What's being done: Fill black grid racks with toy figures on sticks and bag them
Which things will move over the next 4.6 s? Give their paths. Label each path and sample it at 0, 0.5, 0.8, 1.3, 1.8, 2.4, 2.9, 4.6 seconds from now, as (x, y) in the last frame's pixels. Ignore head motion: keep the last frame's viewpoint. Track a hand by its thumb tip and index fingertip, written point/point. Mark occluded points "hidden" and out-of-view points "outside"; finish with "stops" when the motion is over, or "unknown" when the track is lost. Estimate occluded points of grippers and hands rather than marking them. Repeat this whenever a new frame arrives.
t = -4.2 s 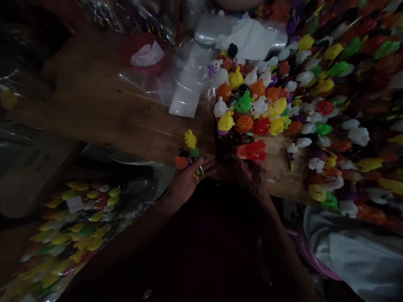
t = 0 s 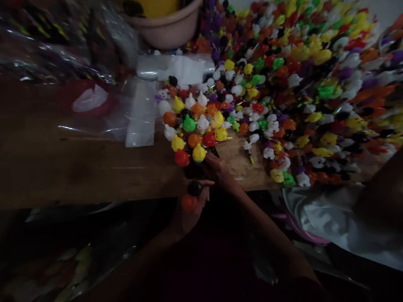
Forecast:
black and orange toy figure on a stick: (192, 195) (233, 159) (252, 152) (246, 154) (251, 158) (209, 172) (208, 173) (224, 177)
black and white toy figure on a stick: hidden hidden hidden (298, 135) (275, 143) (234, 158) (241, 155) (211, 154)
left hand: (209, 188)/(215, 185) (246, 164)/(243, 169) (261, 158)/(255, 166) (256, 159)/(250, 162) (266, 160)/(263, 165) (222, 174)/(224, 190) (225, 174)/(224, 181) (239, 178)/(238, 180)
right hand: (200, 164)/(198, 165) (267, 156)/(260, 153) (313, 140)/(305, 143) (293, 137)/(299, 131) unknown

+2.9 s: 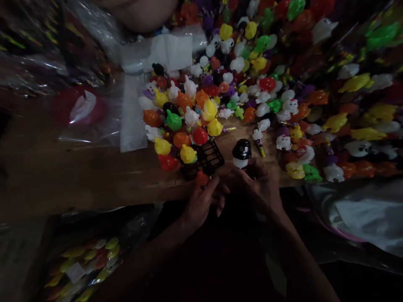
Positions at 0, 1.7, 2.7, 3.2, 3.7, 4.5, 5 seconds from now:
black and orange toy figure on a stick: (204, 174) (221, 179) (239, 136) (304, 119) outside (392, 102) hidden
black and white toy figure on a stick: (242, 151) (206, 153) stops
yellow and orange toy figure on a stick: hidden hidden (350, 67) (387, 173) (367, 192) (326, 187) (314, 182)
left hand: (222, 176)/(224, 182) (239, 181)/(240, 181) (252, 143)/(257, 142) unknown
right hand: (235, 169)/(239, 168) (258, 149)/(251, 139) (320, 102)/(314, 105) (333, 181)/(326, 173) (323, 201)/(308, 194) (295, 197)/(288, 197) (289, 193)/(282, 194)

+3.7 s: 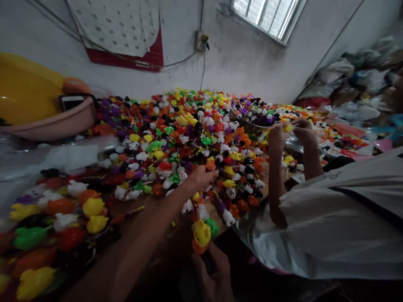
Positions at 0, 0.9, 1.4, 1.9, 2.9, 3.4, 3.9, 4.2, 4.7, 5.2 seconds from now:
yellow and orange toy figure on a stick: (201, 234) (194, 237) (187, 237) (131, 237) (115, 215) (102, 233) (97, 232) stops
yellow and orange toy figure on a stick: hidden hidden hidden hidden hidden hidden hidden hidden (220, 175) (202, 213)
left hand: (225, 171)/(215, 176) (210, 184)/(211, 178) (204, 181)/(204, 171) (78, 236)/(91, 222) unknown
right hand: (194, 255)/(188, 252) (184, 260)/(182, 263) (182, 258)/(180, 261) (128, 260)/(131, 253) (111, 234)/(113, 233) (112, 242)/(112, 251) (173, 219)/(171, 211) (223, 188)/(224, 177) (212, 177)/(220, 161) unknown

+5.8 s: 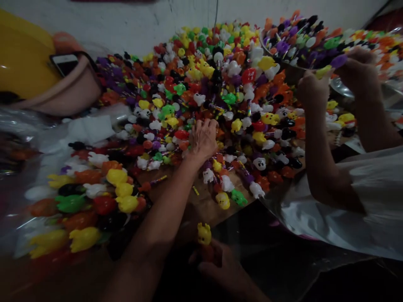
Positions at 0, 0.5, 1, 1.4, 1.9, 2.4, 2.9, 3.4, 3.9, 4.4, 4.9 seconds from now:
yellow and orange toy figure on a stick: (204, 235) (196, 238) (198, 223) (168, 221) (118, 243) (108, 241) (93, 247) (70, 258) (50, 270) stops
orange and purple toy figure on a stick: hidden (217, 135) (224, 116) hidden outside outside outside outside outside (109, 250) (100, 240)
orange and purple toy figure on a stick: hidden hidden (211, 120) hidden outside outside outside outside outside outside outside
left hand: (212, 139)/(219, 129) (213, 143)/(214, 134) (221, 125)/(217, 122) outside/(80, 290) outside/(76, 278) (40, 301)/(62, 277) outside/(67, 275) outside/(63, 291) outside (101, 284)/(111, 257) (91, 283)/(103, 254)
right hand: (192, 265)/(192, 260) (193, 259)/(195, 261) (204, 244)/(198, 250) (172, 241)/(182, 245) (126, 246)/(131, 236) (114, 248)/(126, 245) (109, 250)/(121, 246) (93, 263)/(109, 245) outside (132, 257)/(138, 248) (113, 239)/(122, 239)

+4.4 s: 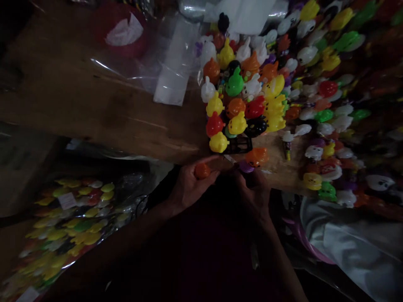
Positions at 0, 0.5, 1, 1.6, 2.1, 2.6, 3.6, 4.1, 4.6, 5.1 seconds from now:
orange and purple toy figure on a stick: (256, 157) (250, 144) (234, 137) stops
orange and purple toy figure on a stick: (202, 170) (191, 164) (195, 158) (199, 173) (271, 154) (264, 150) (248, 144) stops
dark toy figure with orange base on a stick: hidden hidden hidden hidden hidden hidden (272, 117) (263, 117) (274, 124) (267, 119)
left hand: (220, 171)/(218, 157) (211, 164)/(209, 150) (216, 166)/(215, 162) (214, 172)/(213, 165) (212, 171)/(221, 165) (253, 133)/(261, 115) unknown
right hand: (236, 170)/(235, 166) (228, 147)/(227, 151) (222, 146)/(224, 148) (204, 195)/(205, 186) (242, 168)/(237, 162) (247, 151)/(242, 151) (259, 153)/(252, 148) (265, 126)/(262, 120) (278, 140)/(270, 139) (338, 123)/(333, 113)

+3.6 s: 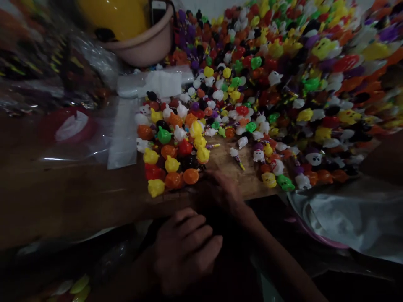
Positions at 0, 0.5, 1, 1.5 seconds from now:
dark toy figure with orange base on a stick: (205, 145) (209, 142) (216, 146) (210, 143)
right hand: (208, 176)/(203, 174) (213, 149)/(210, 144) (224, 157)/(220, 157) (259, 128)/(254, 122)

